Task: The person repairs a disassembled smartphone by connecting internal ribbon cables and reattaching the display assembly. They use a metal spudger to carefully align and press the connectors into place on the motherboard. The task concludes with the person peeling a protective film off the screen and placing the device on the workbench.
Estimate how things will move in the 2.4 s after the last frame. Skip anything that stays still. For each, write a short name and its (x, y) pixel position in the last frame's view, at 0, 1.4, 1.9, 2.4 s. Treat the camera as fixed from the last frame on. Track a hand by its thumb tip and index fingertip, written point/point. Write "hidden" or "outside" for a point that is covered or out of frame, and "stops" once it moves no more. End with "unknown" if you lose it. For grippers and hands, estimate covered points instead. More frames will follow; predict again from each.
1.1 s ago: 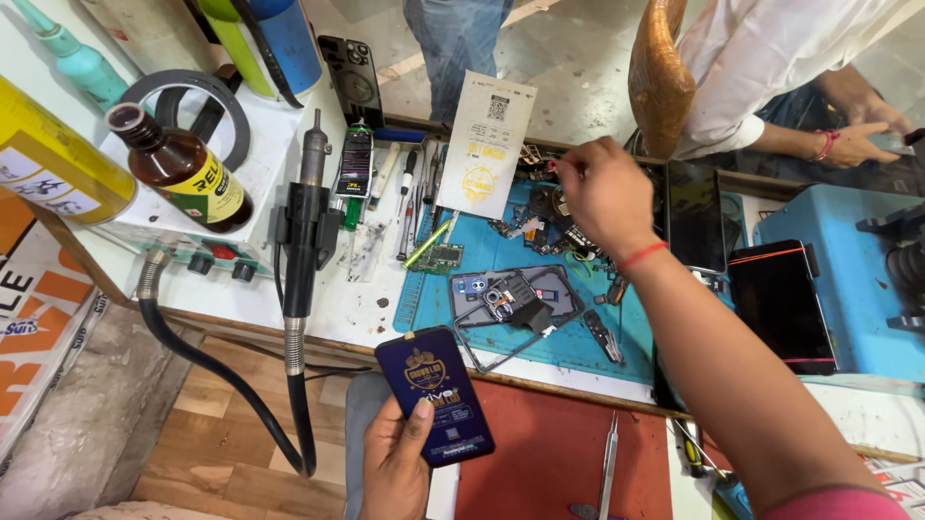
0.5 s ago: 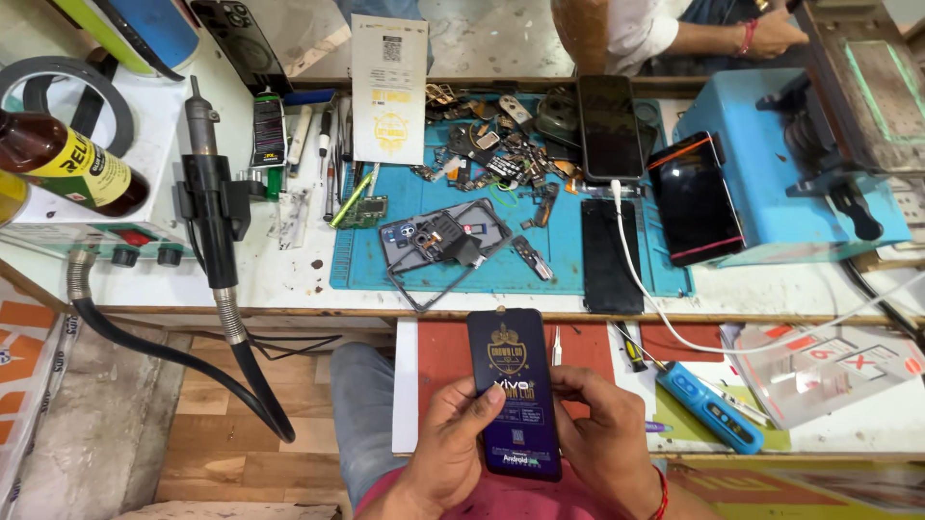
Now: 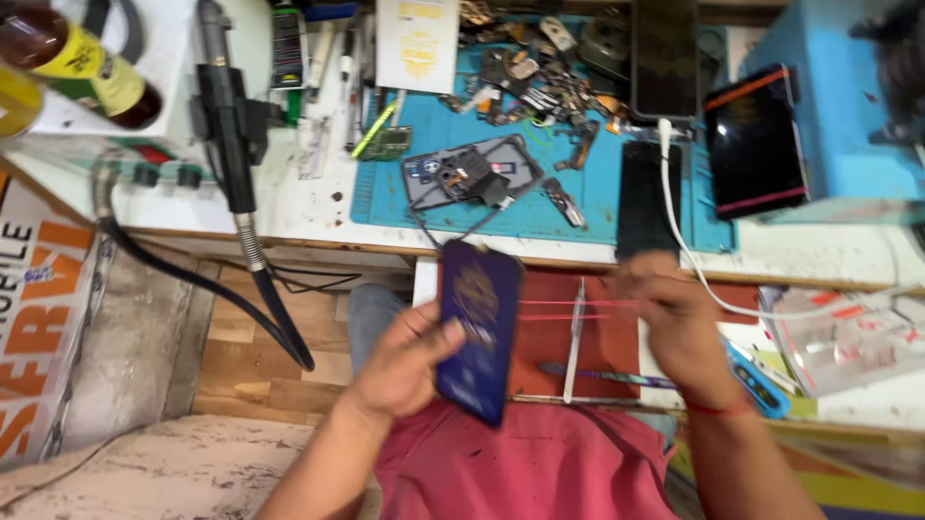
phone with blue printed screen film: (477, 331) (569, 271) outside hidden
red rubber band: (571, 309) (571, 278) outside hidden
left hand: (455, 330)/(478, 312) (528, 260)/(550, 243) (496, 339)/(498, 330) (514, 319)/(511, 313)
right hand: (626, 305)/(621, 305) (595, 290)/(577, 272) outside unknown

